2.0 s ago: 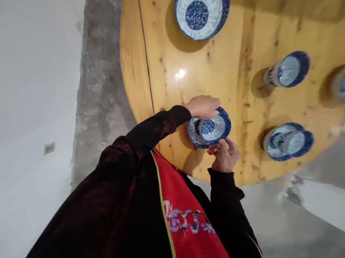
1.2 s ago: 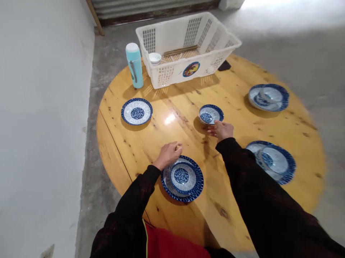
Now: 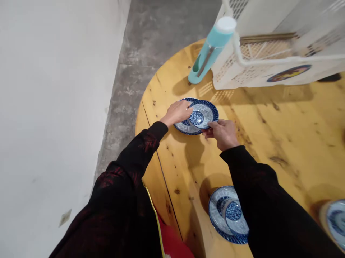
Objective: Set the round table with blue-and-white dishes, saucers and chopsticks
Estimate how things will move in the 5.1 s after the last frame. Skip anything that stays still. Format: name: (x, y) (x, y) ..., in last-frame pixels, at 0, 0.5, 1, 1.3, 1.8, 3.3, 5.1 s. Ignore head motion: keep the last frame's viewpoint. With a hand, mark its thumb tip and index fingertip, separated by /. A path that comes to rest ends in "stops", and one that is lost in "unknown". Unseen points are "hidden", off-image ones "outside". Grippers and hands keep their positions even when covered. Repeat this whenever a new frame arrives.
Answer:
blue-and-white bowl: (202, 115) (196, 114) (196, 114) (196, 114) (196, 114) (203, 89) (203, 89)
left hand: (190, 108)/(189, 115) (186, 108)/(186, 111) (185, 109)/(187, 109) (185, 110)/(188, 109) (185, 109)/(187, 110) (172, 143)/(175, 141) outside
right hand: (205, 125)/(207, 126) (198, 124)/(200, 124) (200, 126)/(199, 126) (200, 126)/(199, 126) (200, 126)/(199, 126) (197, 203)/(192, 197) outside

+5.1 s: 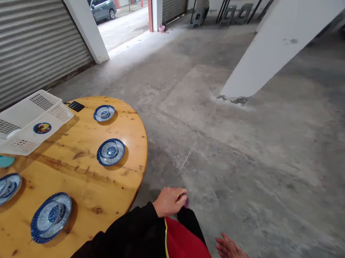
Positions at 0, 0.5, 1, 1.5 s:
left hand: (185, 198)/(188, 196) (191, 146)/(192, 147) (175, 116)/(176, 118) (160, 92)/(161, 94)
right hand: (223, 241)/(221, 238) (232, 145)/(229, 148) (196, 117)/(196, 122) (178, 98)/(179, 103)

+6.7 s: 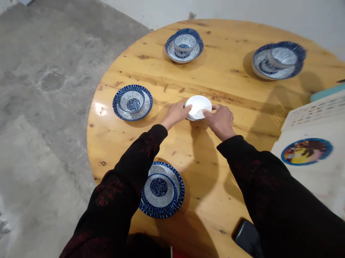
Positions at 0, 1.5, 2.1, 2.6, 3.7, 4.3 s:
small white saucer: (198, 107) (219, 122) (200, 233) (194, 222) (189, 220) (189, 220)
left hand: (190, 106)/(188, 112) (157, 141)/(160, 140) (190, 249)/(188, 244) (186, 229)/(185, 240) outside (50, 223)/(62, 213)
right hand: (203, 112)/(206, 112) (227, 130)/(221, 132) (208, 243)/(208, 236) (202, 230)/(201, 224) outside (90, 227)/(91, 221)

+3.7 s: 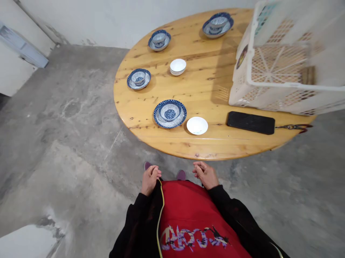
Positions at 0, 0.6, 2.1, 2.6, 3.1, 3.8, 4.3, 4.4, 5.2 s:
small white saucer: (178, 65) (178, 65) (178, 65) (178, 65) (178, 66) (143, 97) stops
left hand: (159, 167)/(159, 168) (109, 153)/(112, 155) (134, 94)/(136, 97) (133, 89)/(135, 93) (132, 96)/(134, 99) (139, 98)/(137, 103) (141, 97)/(139, 101) (141, 97)/(139, 101) (135, 97)/(134, 102)
right hand: (194, 165)/(193, 166) (133, 155)/(132, 155) (169, 76)/(171, 79) unknown

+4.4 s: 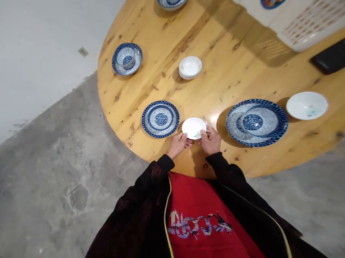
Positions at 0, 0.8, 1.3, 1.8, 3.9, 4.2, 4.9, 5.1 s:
small white saucer: (190, 66) (190, 66) (190, 66) (190, 66) hidden (179, 55) (136, 88) (131, 91)
left hand: (188, 133)/(189, 139) (182, 139)/(184, 146) (166, 163)/(167, 167) (147, 163)/(148, 164) (119, 98)/(121, 102) (118, 89)/(119, 93) (115, 71)/(117, 80) (115, 68)/(117, 76)
right hand: (201, 131)/(200, 127) (208, 131)/(203, 132) (192, 156)/(189, 157) (174, 162)/(173, 160) unknown

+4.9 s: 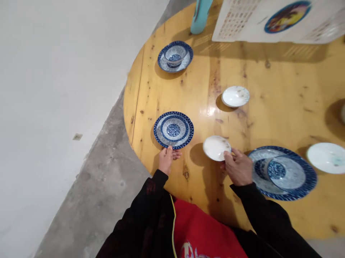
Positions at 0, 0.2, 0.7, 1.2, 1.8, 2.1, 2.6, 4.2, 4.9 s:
small white saucer: (217, 148) (210, 154) (206, 157) (205, 156) (206, 155) (205, 152) (201, 145) stops
small white saucer: (236, 96) (236, 96) (236, 96) (236, 96) (236, 96) (236, 96) (236, 96) (238, 94) (200, 184)
left hand: (172, 143)/(175, 150) (170, 140)/(172, 147) (167, 138)/(168, 144) (168, 138)/(167, 145) (171, 139)/(174, 145) (197, 153)/(194, 158) (194, 145)/(192, 150) (185, 154)/(184, 157) (181, 182)/(181, 187)
right hand: (224, 152)/(221, 151) (218, 158)/(215, 156) (215, 160)/(211, 157) (212, 159)/(210, 156) (214, 158)/(211, 155) (213, 155)/(211, 151) unknown

